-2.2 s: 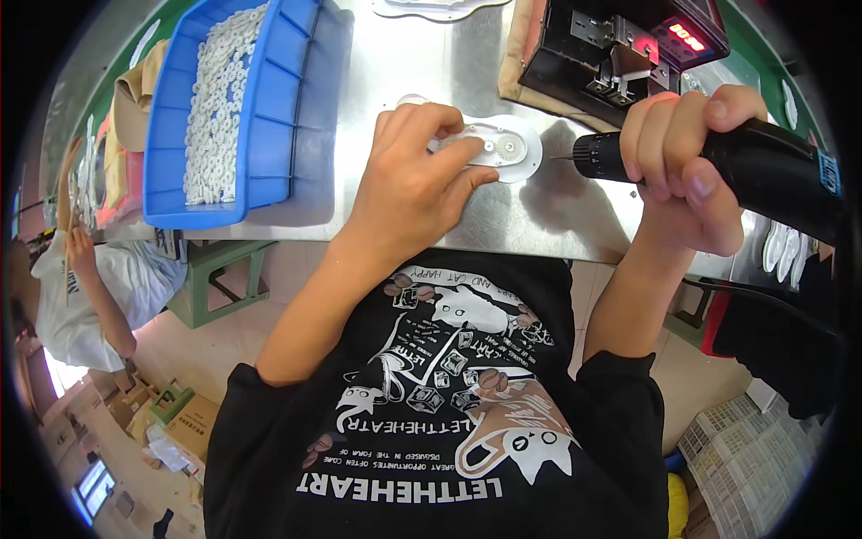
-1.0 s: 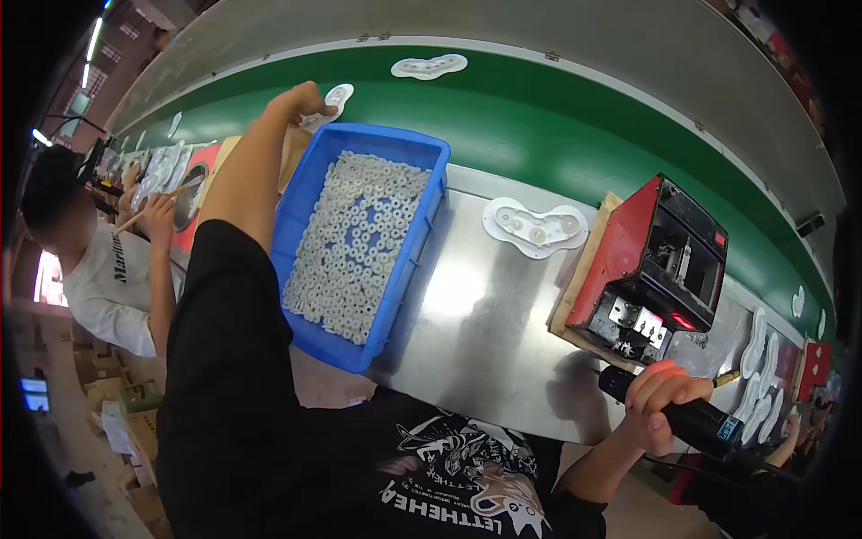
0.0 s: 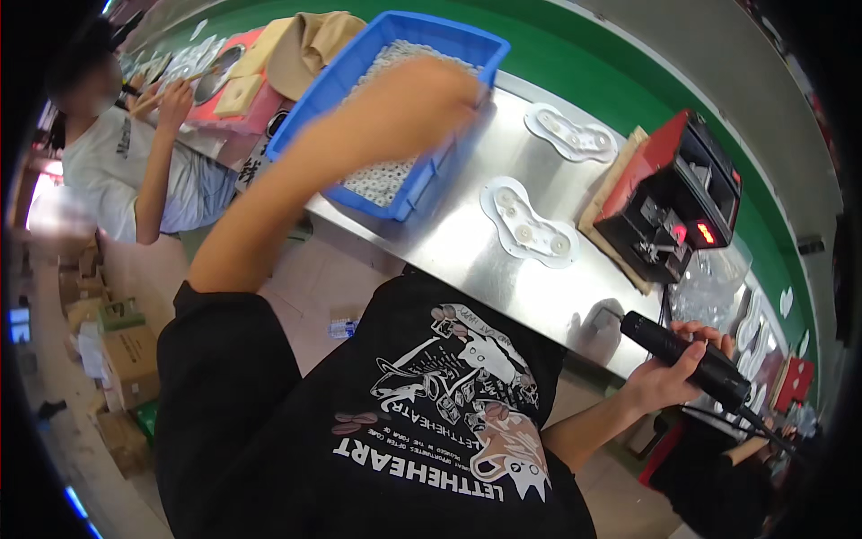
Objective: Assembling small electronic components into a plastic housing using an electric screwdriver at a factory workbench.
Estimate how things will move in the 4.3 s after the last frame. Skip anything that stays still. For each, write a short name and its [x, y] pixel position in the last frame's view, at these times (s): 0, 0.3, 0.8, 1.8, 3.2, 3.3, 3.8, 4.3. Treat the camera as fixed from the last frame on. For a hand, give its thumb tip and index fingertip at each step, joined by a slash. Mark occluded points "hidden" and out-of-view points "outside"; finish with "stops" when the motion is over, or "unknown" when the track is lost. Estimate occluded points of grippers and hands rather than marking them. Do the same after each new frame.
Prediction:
black electric screwdriver: [687, 358] [702, 337] [702, 337] [702, 337] [702, 337] [702, 337] [702, 337] [661, 234]
left hand: [456, 138]/[461, 111] [386, 122]/[393, 119] [388, 131]/[396, 126] [381, 109]/[391, 96] [530, 229]/[532, 224] [530, 225]/[532, 220] [524, 233]/[534, 219] [525, 245]/[532, 207]
right hand: [699, 342]/[724, 334] [699, 370]/[720, 420] [666, 361]/[686, 404] [638, 308]/[666, 325] [549, 235]/[562, 231] [563, 240]/[579, 234] [661, 334]/[707, 332] [641, 245]/[667, 230]

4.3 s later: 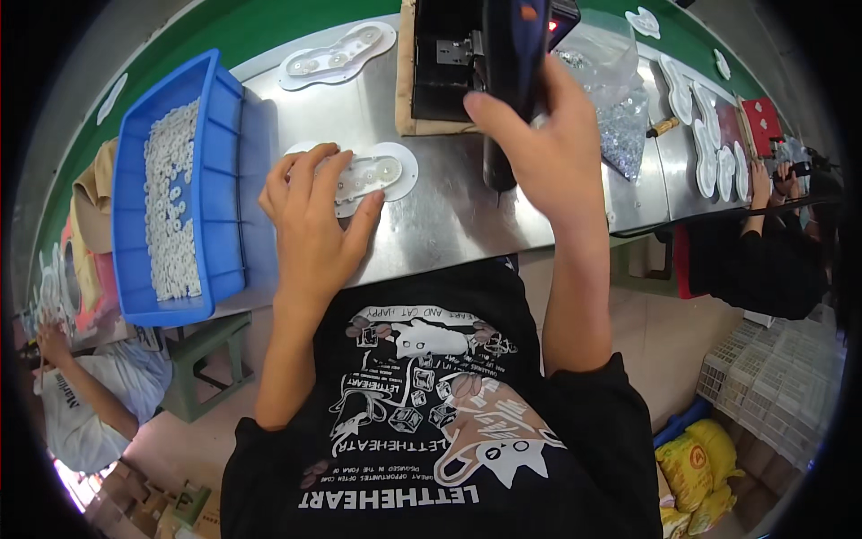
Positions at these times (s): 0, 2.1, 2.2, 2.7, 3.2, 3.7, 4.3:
black electric screwdriver: [512, 74] [519, 59] [504, 52] [482, 53] [483, 54] [707, 29] [524, 61]
white plastic housing: [353, 177] [346, 171] [343, 172] [335, 175] [332, 175] [370, 182] [363, 183]
left hand: [372, 198]/[347, 159] [380, 197]/[349, 158] [381, 200]/[350, 157] [379, 199]/[349, 157] [380, 195]/[342, 150] [389, 207]/[355, 164] [393, 202]/[357, 163]
right hand: [483, 103]/[506, 65] [419, 40]/outside [407, 44]/outside [377, 80]/[337, 14] [334, 113]/[314, 39] unknown

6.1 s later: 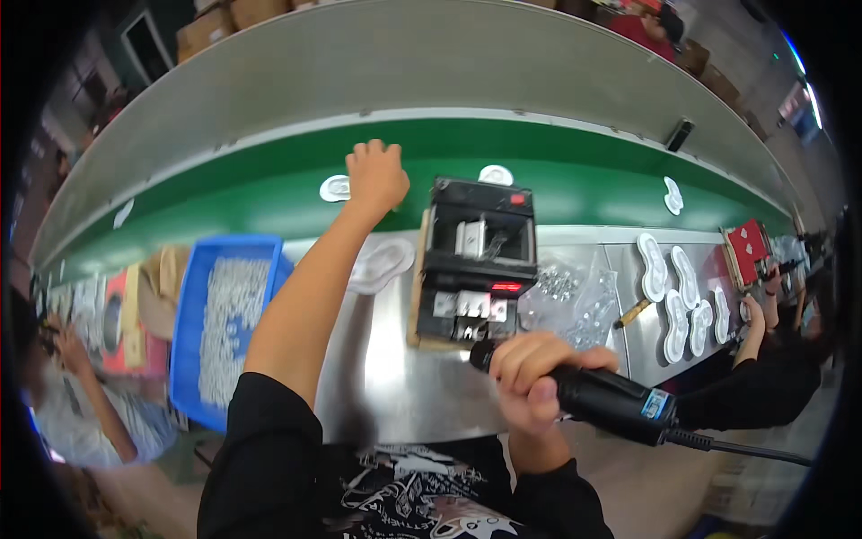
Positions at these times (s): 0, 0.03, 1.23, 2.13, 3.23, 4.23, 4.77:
black electric screwdriver: [579, 388] [585, 387] [573, 383] [593, 403] [521, 351] [521, 351] [592, 346]
white plastic housing: [353, 189] [356, 182] [323, 193] hidden hidden hidden hidden
white plastic housing: [496, 177] [496, 177] [340, 328] [384, 360] [384, 360] [408, 353] [384, 360]
small white plastic gear: hidden hidden hidden hidden [391, 378] [381, 385] [375, 389]
left hand: [401, 179]/[391, 169] [420, 171]/[413, 156] [376, 347]/[363, 321] [255, 297]/[254, 290] [383, 387]/[383, 374] [389, 371]/[384, 365] [382, 386]/[370, 360]
right hand: [553, 394]/[602, 356] [550, 394]/[600, 357] [530, 367]/[565, 329] [603, 373]/[662, 394] [401, 380]/[401, 367] [406, 366]/[411, 349] [571, 369]/[603, 336]

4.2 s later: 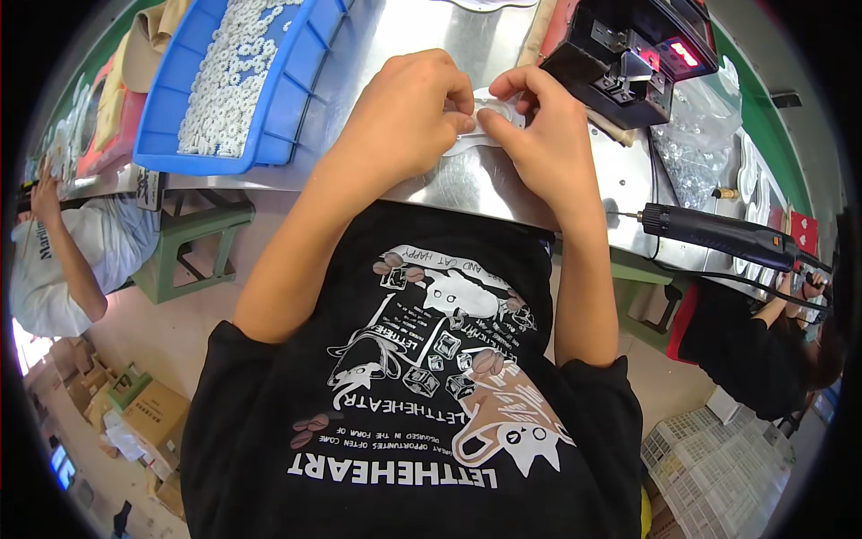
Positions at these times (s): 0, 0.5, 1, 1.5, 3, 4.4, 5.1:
black electric screwdriver: [718, 234] [715, 185] [782, 113] [732, 49] [781, 81] [747, 70] [587, 38]
white plastic housing: [474, 119] [439, 120] [453, 128] [456, 135] [475, 126] [464, 124] [482, 123]
left hand: [461, 119]/[455, 110] [452, 132]/[443, 91] [468, 153]/[454, 97] [466, 153]/[451, 99] [467, 141]/[453, 92] [465, 139]/[443, 92] [475, 143]/[455, 92]
right hand: [489, 116]/[501, 97] [690, 197]/[716, 185] unknown

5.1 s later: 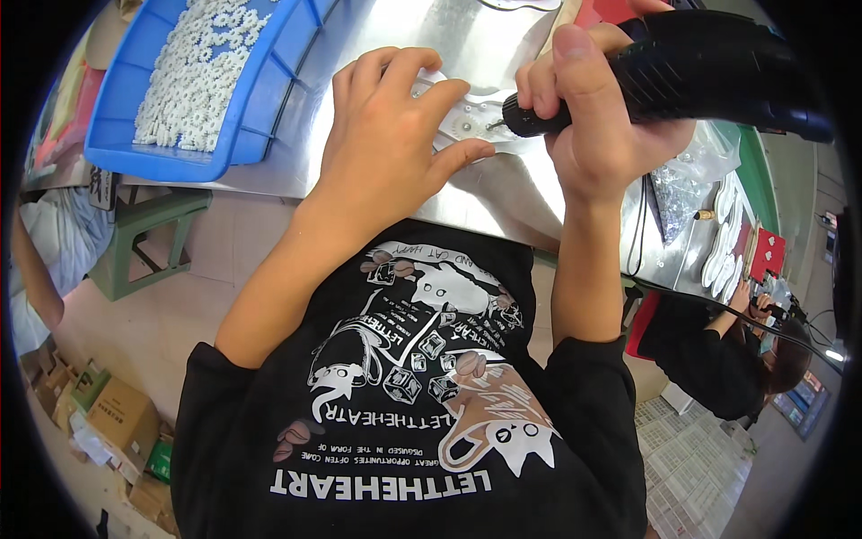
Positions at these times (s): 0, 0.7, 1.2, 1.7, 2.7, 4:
black electric screwdriver: [653, 84] [781, 194] [785, 207] [773, 192] hidden [691, 281]
white plastic housing: [467, 119] [493, 105] outside outside outside hidden
white plastic housing: hidden outside outside outside [461, 106] [460, 108]
left hand: [477, 149]/[464, 91] [546, 146]/[547, 75] outside outside [259, 20]/[272, 6] [464, 117]/[466, 98]

